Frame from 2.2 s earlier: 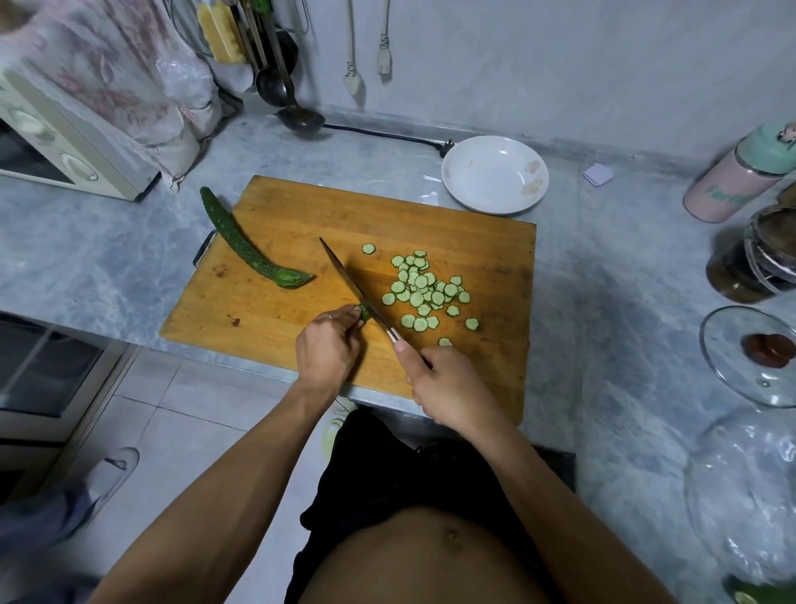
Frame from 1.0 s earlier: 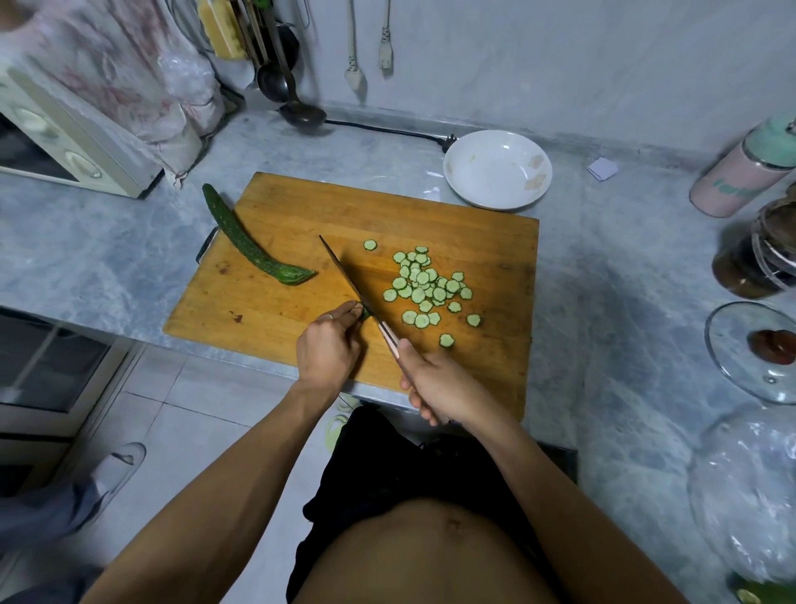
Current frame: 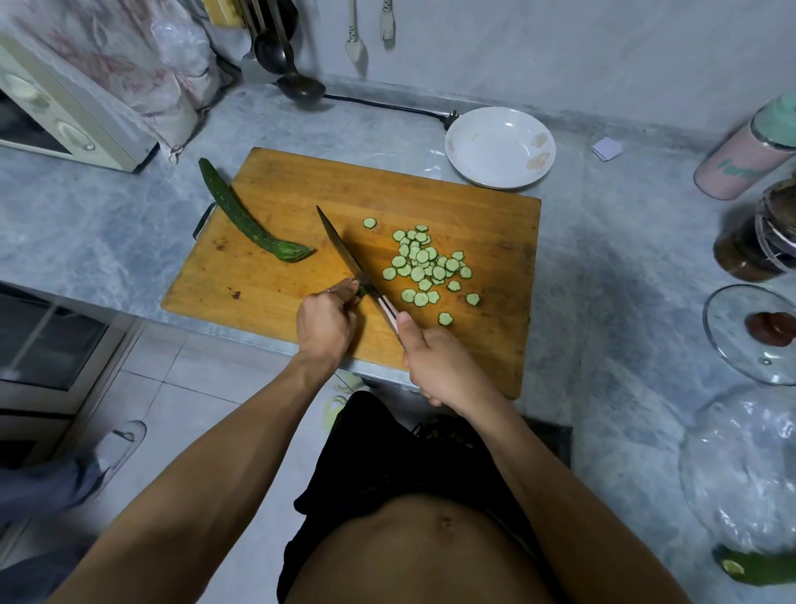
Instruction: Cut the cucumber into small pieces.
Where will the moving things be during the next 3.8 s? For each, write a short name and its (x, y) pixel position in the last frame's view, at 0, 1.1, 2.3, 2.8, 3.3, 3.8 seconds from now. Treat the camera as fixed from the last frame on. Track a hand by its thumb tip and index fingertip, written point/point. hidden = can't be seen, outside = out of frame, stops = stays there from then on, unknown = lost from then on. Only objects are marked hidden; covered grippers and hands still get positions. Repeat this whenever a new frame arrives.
left hand: (342, 310)/(353, 287) (356, 299)/(361, 284) stops
right hand: (402, 308)/(405, 363) (412, 303)/(414, 358) (401, 292)/(402, 348) (415, 306)/(419, 363) (409, 309)/(415, 363) (391, 301)/(399, 354)

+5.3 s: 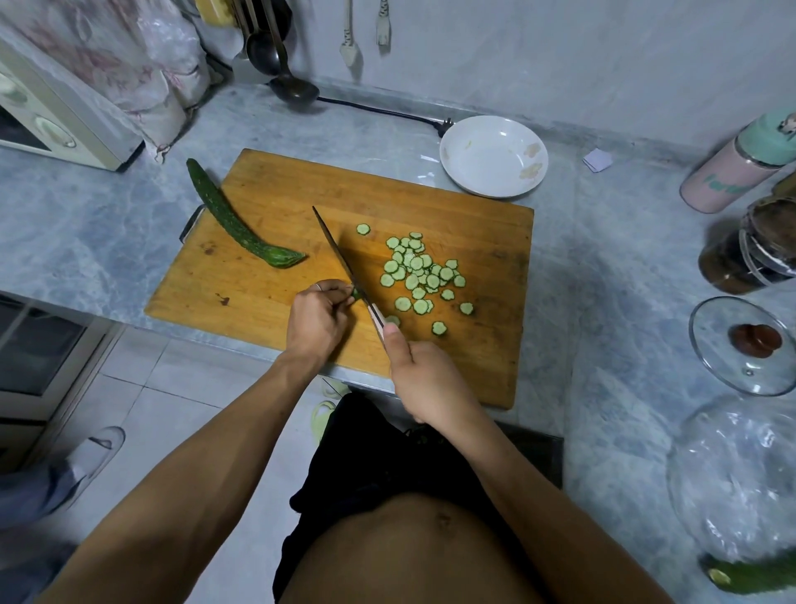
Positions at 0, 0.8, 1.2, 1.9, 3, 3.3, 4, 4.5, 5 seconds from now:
steel cleaver: (352, 276) (386, 277) (396, 309) (409, 273) (418, 280) (400, 268) (406, 255) (380, 285) (375, 290)
short cucumber stub: (351, 294) (353, 291) hidden hidden (327, 308) (336, 300) (347, 295) (362, 298) (364, 298)
pile of cucumber slices: (419, 271) (419, 271) (419, 271) (419, 271) (449, 279) (438, 272) (441, 272) (430, 272) (430, 272)
left hand: (336, 306)/(348, 297) (382, 282)/(384, 282) (396, 281)/(409, 269) (356, 256)/(375, 242) (336, 309)/(324, 297) (346, 301)/(332, 292) (352, 295)/(343, 281) (361, 312)/(361, 300) (358, 309)/(360, 297)
right hand: (389, 320)/(395, 378) (424, 321)/(456, 331) (418, 339)/(451, 335) (445, 313)/(469, 353) (460, 303)/(450, 353) (434, 290)/(432, 342) (432, 277)/(432, 328) (414, 318)/(424, 365) (418, 329)/(429, 376)

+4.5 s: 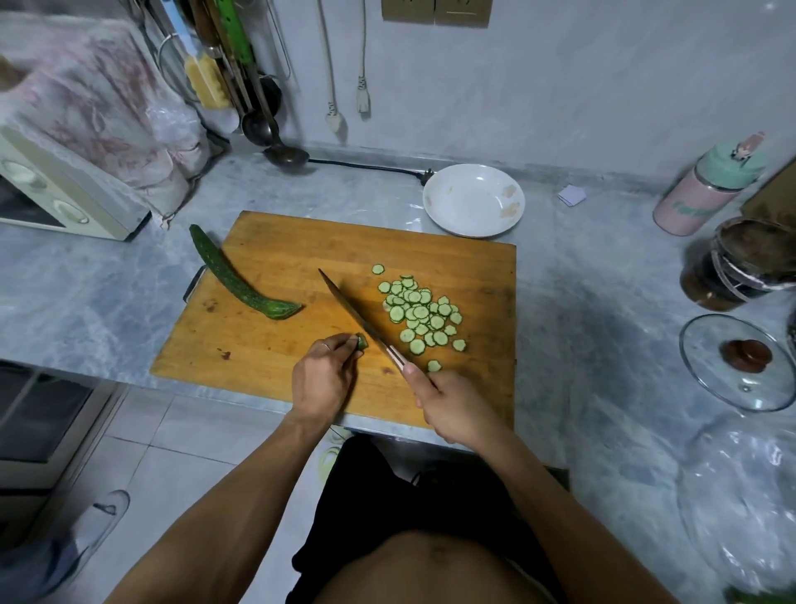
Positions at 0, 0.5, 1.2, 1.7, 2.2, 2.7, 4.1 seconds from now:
steel cleaver: (371, 330) (366, 335) (358, 333) (342, 314) (357, 305) (356, 328) (350, 298)
short cucumber stub: (357, 342) (359, 342) (358, 345) (349, 336) (344, 336) (345, 333) (350, 323)
left hand: (357, 356)/(356, 344) (354, 354)/(355, 342) (352, 358)/(356, 345) (341, 345)/(347, 339) (331, 348)/(343, 335) (337, 348)/(345, 333) (339, 339)/(349, 320)
right hand: (405, 359)/(419, 405) (409, 371)/(425, 415) (395, 368)/(415, 421) (377, 352)/(389, 400) (384, 343)/(393, 394) (396, 369)/(407, 415) (386, 327)/(395, 375)

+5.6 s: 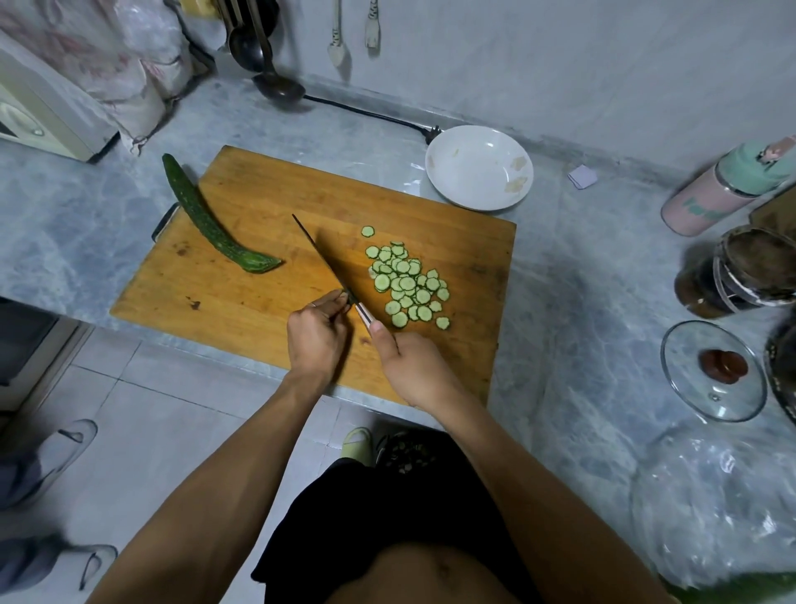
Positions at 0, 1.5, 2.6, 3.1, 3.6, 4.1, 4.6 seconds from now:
steel cleaver: (340, 279) (336, 283) (344, 293) (334, 289) (360, 287) (358, 293) (368, 332)
short cucumber stub: (345, 299) (343, 302) (343, 303) (341, 304) (341, 305) (331, 307) (327, 299)
left hand: (333, 316)/(344, 297) (332, 315)/(343, 301) (334, 315)/(339, 305) (330, 318)/(340, 308) (334, 317)/(339, 305) (309, 298)/(316, 287) (393, 321)/(398, 311)
right hand: (375, 319)/(384, 370) (372, 325)/(376, 370) (387, 336)/(396, 389) (372, 333)/(392, 384) (390, 312)/(391, 366) (406, 345)/(440, 373) (402, 367)/(428, 353)

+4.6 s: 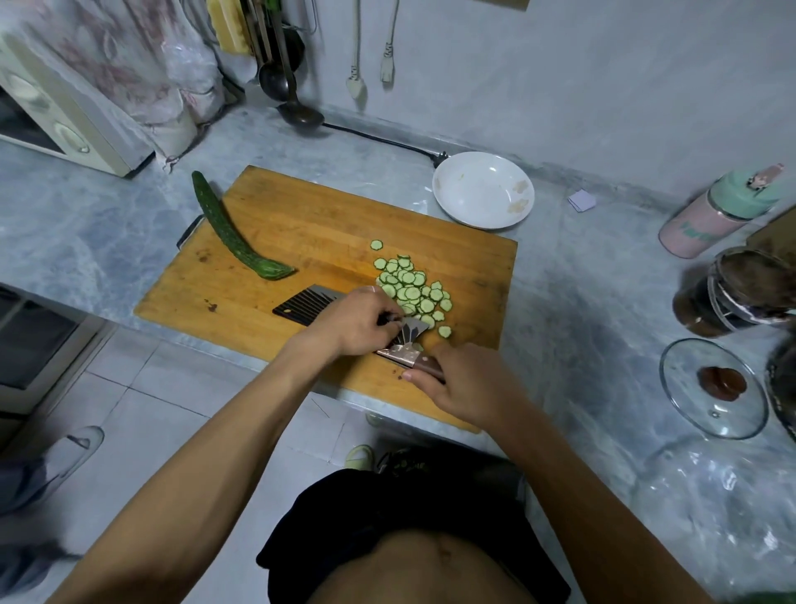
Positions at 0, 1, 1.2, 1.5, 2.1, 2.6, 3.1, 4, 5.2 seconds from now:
steel cleaver: (373, 334) (365, 253) (351, 232) (334, 197) (334, 215) (326, 247) (346, 277) (320, 293) (359, 238)
short cucumber stub: (336, 304) (331, 291) (284, 237) (267, 192) (275, 200) stops
long curved cucumber: (230, 237) (230, 237) (230, 237) (230, 237) (232, 236) (231, 272) (237, 309) (234, 308) (212, 293)
left hand: (397, 325)/(402, 317) (336, 296)/(331, 285) (294, 239)/(289, 235) (263, 203)/(268, 203) (245, 265)/(269, 251) (298, 288)/(303, 266) (318, 315)/(317, 293) (310, 317)/(314, 295) (314, 272)/(324, 258)
right hand: (404, 367)/(430, 357) (398, 295)/(425, 340) (376, 264)/(388, 304) (359, 231)/(376, 272) (357, 246)/(378, 294) (356, 279)/(372, 327) (368, 309)/(361, 345) (350, 327)/(352, 374) (382, 273)/(380, 327)

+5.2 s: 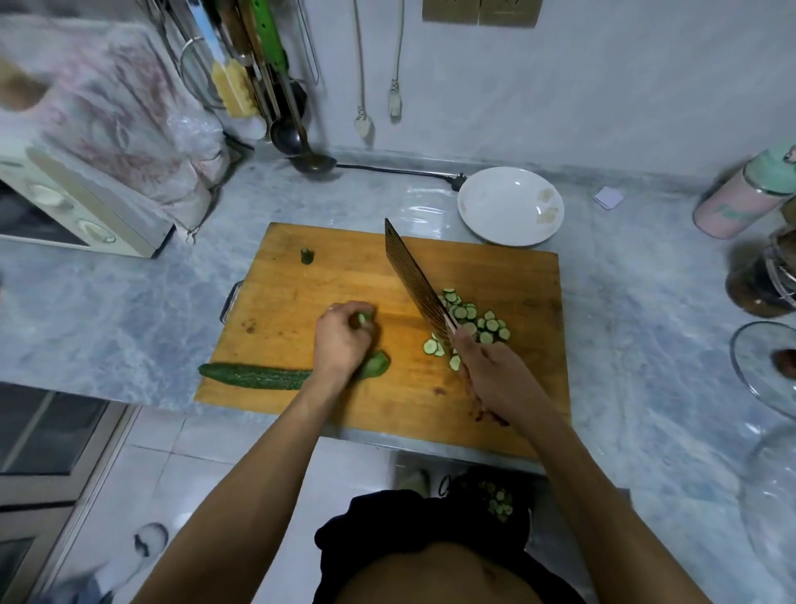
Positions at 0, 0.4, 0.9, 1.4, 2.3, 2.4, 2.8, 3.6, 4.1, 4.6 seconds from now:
steel cleaver: (424, 293) (377, 284) (395, 314) (394, 337) (384, 355) (385, 356) (388, 349) (398, 356) (390, 348) (405, 342)
long curved cucumber: (294, 379) (294, 379) (294, 379) (300, 383) (302, 383) (304, 383) stops
small cucumber tip: (363, 319) (290, 267) stops
left hand: (368, 325)/(374, 309) (296, 267)/(292, 259) (341, 350)/(347, 339) (383, 374)/(374, 357) (388, 370)/(381, 360) (388, 367)/(379, 360) (387, 363)/(381, 363) (385, 371)/(382, 362) (384, 372)/(382, 360) (377, 377)/(385, 361)
right hand: (457, 326)/(461, 379) (406, 307)/(422, 359) (428, 336)/(445, 386) (425, 366)/(432, 408) (424, 385)/(443, 438) (424, 387)/(448, 442) (430, 382)/(450, 438) (438, 384)/(463, 448) (426, 368)/(445, 423) (442, 366)/(449, 420)

